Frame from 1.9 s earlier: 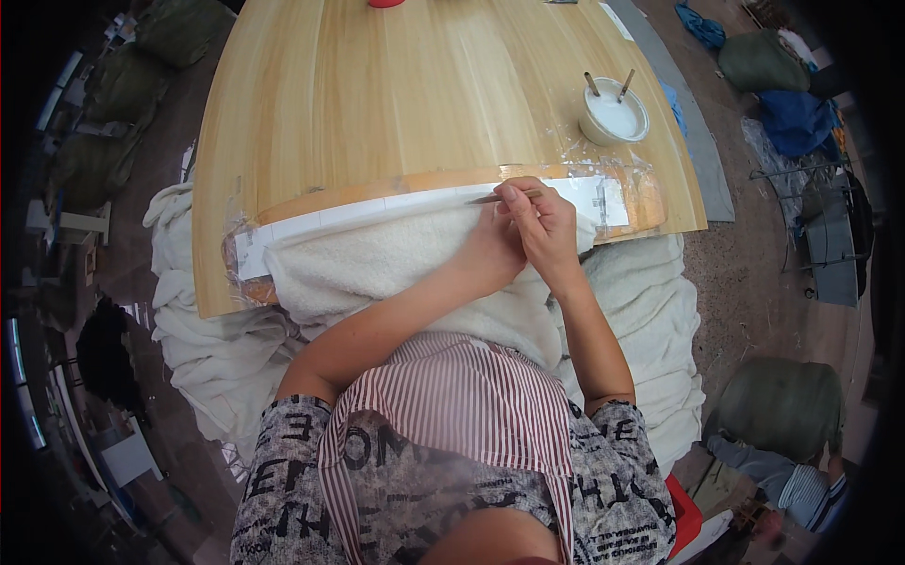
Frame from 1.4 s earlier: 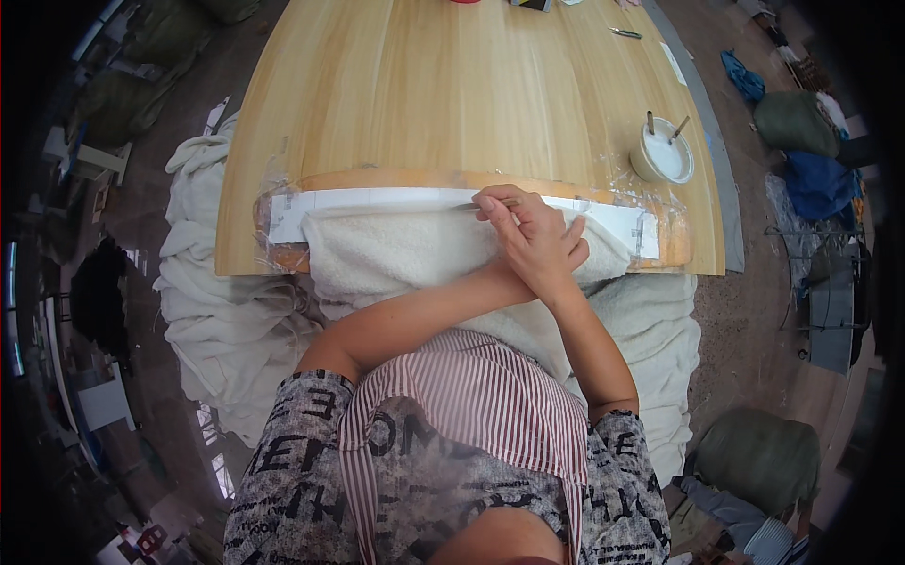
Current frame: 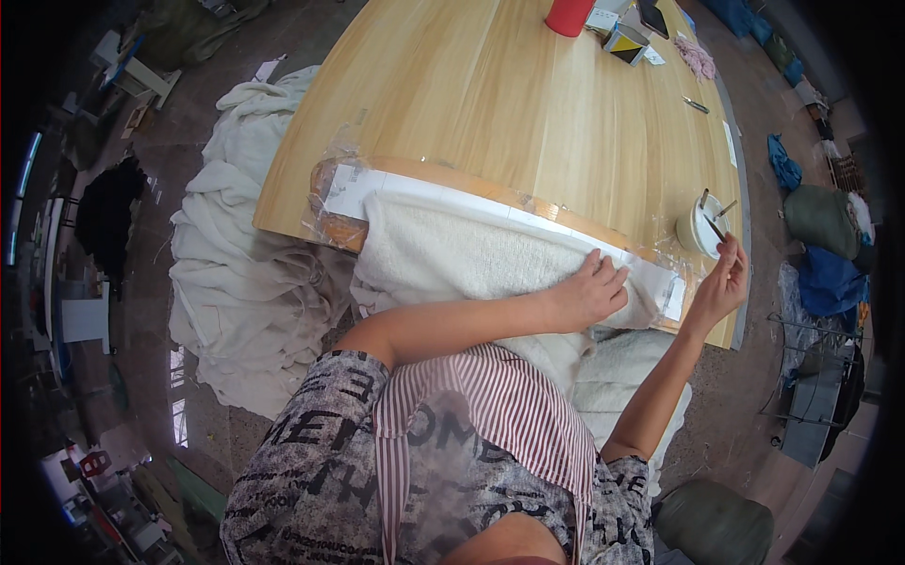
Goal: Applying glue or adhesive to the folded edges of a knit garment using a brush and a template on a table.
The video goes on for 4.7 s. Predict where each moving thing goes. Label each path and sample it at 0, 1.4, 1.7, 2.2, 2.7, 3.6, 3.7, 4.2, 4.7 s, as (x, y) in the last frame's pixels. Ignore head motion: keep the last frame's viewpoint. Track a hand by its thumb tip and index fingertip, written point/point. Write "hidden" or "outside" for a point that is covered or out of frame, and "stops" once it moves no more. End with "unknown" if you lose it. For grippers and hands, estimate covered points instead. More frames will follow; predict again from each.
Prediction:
white knit garment: (467, 261) (461, 260) (468, 256) (482, 261) (514, 283) (500, 360) (502, 366) (526, 369) (491, 380)
thin glue brush: (718, 233) (516, 197) (739, 232) (705, 242) stops
left hand: (600, 305)/(616, 288) (604, 306)/(613, 290) (598, 300)/(613, 286) (594, 306)/(612, 289) (483, 299)/(484, 283) (452, 292)/(463, 273) (479, 297)/(493, 271) (521, 342)/(542, 308) (533, 335)/(540, 331)
right hand: (730, 244)/(724, 236) (528, 203)/(520, 194) (747, 242)/(742, 232) (633, 289)/(651, 274) (631, 299)/(638, 297) (602, 440)/(605, 432) (595, 459)/(598, 450) (585, 481)/(587, 469) (575, 439)/(578, 423)

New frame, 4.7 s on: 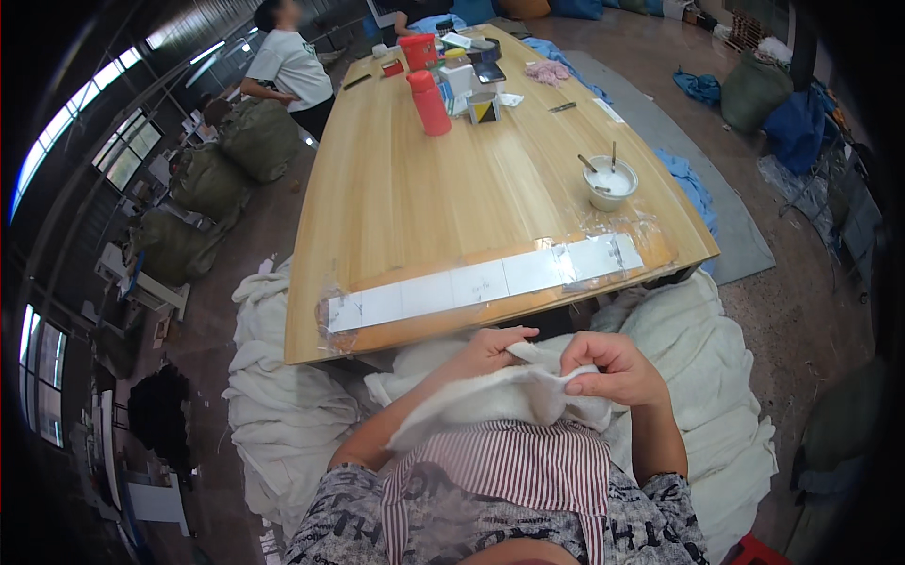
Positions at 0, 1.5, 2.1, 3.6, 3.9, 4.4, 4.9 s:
white knit garment: (488, 393) (477, 374) (452, 323) (525, 302) (526, 318) (528, 317) (526, 326)
left hand: (521, 351)/(526, 346) (534, 294)/(532, 278) (320, 290)/(344, 278) (513, 273)/(515, 251) (511, 289)/(514, 268) (513, 284)/(521, 266) (514, 292)/(522, 274)
right hand: (567, 389)/(560, 374) (523, 310)/(521, 280) (603, 254)/(596, 247) (536, 237)/(541, 234) (540, 256)/(536, 238) (537, 271)/(539, 256) (535, 283)/(539, 265)

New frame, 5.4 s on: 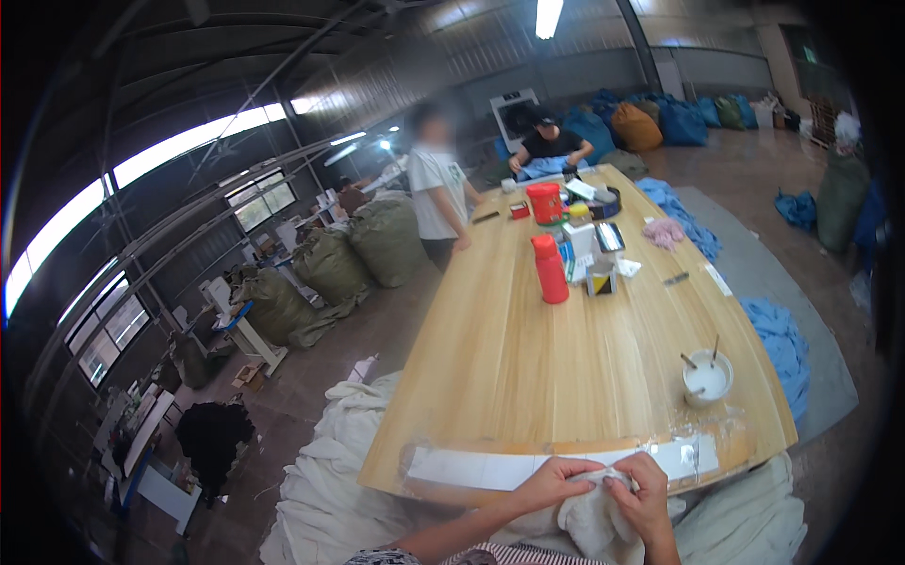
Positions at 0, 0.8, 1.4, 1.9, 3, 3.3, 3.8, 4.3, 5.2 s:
white knit garment: (591, 520) (595, 523) (596, 524) (597, 526) (597, 526) (598, 526) (595, 524) (599, 523) (600, 502)
left hand: (587, 484)/(602, 466) (591, 488)/(608, 472) (593, 491)/(610, 474) (596, 491)/(612, 474) (599, 495)/(613, 475) (600, 495)/(612, 476) (595, 495)/(611, 476) (599, 496)/(614, 469) (573, 493)/(577, 479)
right hand: (605, 483)/(613, 473) (611, 481)/(620, 473) (612, 484)/(620, 475) (615, 484)/(623, 475) (617, 486)/(624, 469) (617, 486)/(621, 475) (613, 487)/(618, 476) (618, 483)/(621, 473) (635, 417)/(635, 414)

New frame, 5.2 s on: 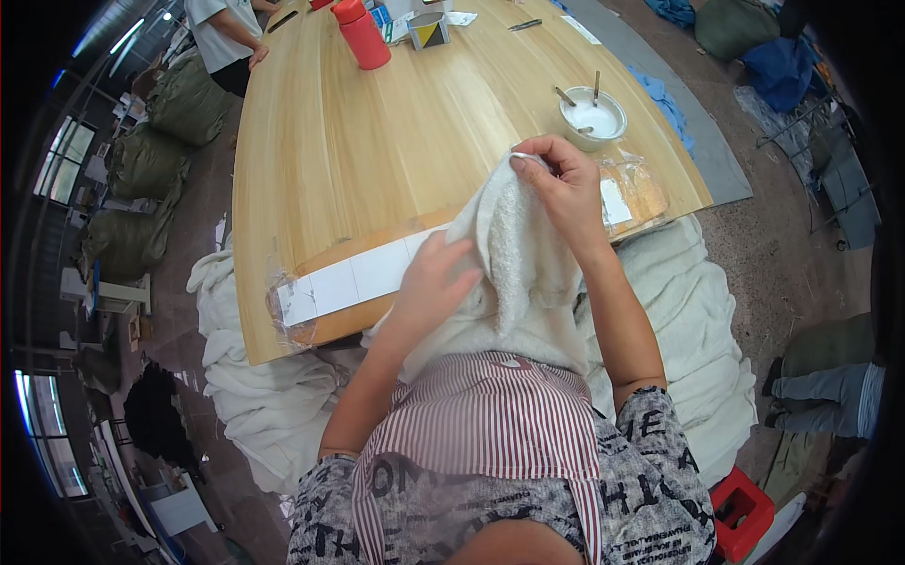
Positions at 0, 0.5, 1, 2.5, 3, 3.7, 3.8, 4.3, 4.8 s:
white knit garment: (509, 275) (502, 268) (504, 274) (520, 312) (479, 295) (504, 282) (506, 283) (458, 328) (286, 117)
left hand: (469, 270)/(468, 252) (463, 251)/(466, 242) (454, 239)/(451, 238) (487, 266)/(486, 248) (403, 359)/(406, 361) (457, 313)/(463, 298) (463, 303)/(468, 290) (438, 339)/(461, 321) (331, 87)/(355, 38)
right hand: (518, 161)/(517, 157) (531, 163)/(527, 158) (545, 188)/(546, 179) (501, 256)/(502, 249) (504, 237)/(507, 234) (496, 231)/(498, 229) (496, 230)/(499, 227) (440, 284)/(443, 280) (271, 239)/(263, 228)

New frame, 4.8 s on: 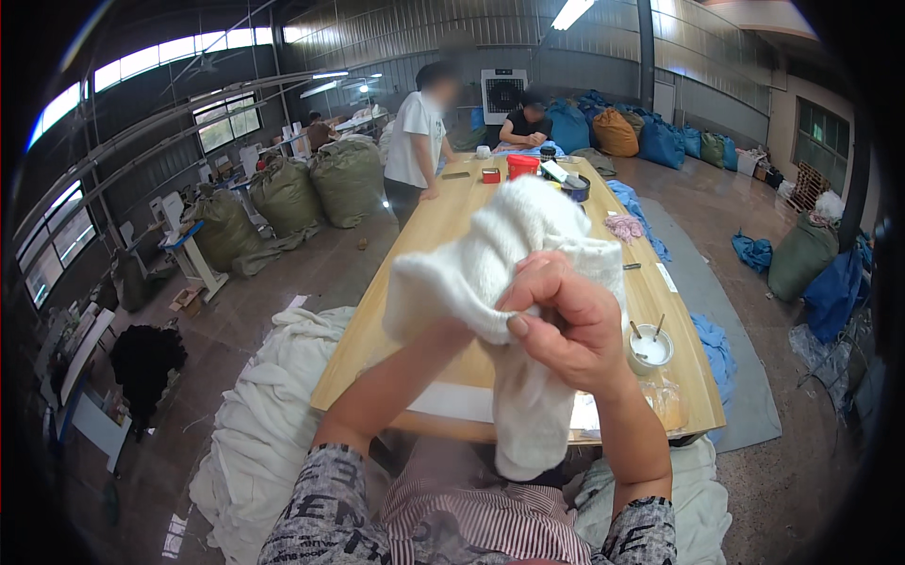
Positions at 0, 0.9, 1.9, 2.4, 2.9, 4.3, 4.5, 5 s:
white knit garment: (509, 275) (488, 305) (497, 293) (493, 298) (491, 301) (509, 316) (512, 319) (500, 320)
left hand: (522, 271)/(538, 248) (491, 287)/(498, 269) (510, 284)/(499, 268) (493, 301)/(482, 283) (476, 310)/(464, 290) (373, 330)/(371, 325) (424, 336)/(425, 334) (425, 352)/(421, 347)
right hand: (513, 319)/(515, 313) (533, 387)/(535, 388) (530, 388)/(530, 387) (528, 389)/(529, 389) (526, 390)/(528, 390) (573, 376)/(574, 377) (587, 376)/(588, 380) (581, 381)/(581, 381)

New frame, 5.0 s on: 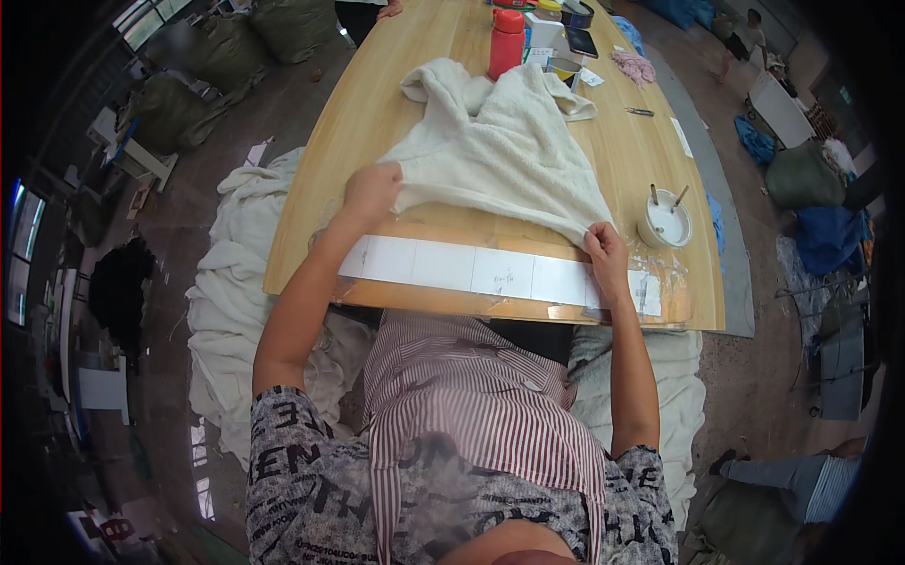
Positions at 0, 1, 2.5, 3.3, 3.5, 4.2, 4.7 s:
white knit garment: (492, 153) (484, 186) (500, 184) (505, 200) (505, 206) (499, 207) (495, 203)
thin glue brush: (659, 229) (659, 229) hidden (660, 264) (626, 285) (616, 286) (618, 281)
left hand: (398, 194)/(393, 187) (362, 256)/(363, 254) (561, 318)/(582, 284) (560, 306)/(583, 278) (565, 310)/(585, 284) stops
right hand: (586, 236)/(585, 235) (598, 286)/(596, 276) (646, 237)/(658, 223) (672, 261)/(662, 260) (633, 283)/(624, 281) (622, 285)/(615, 285) (631, 280)/(624, 277)

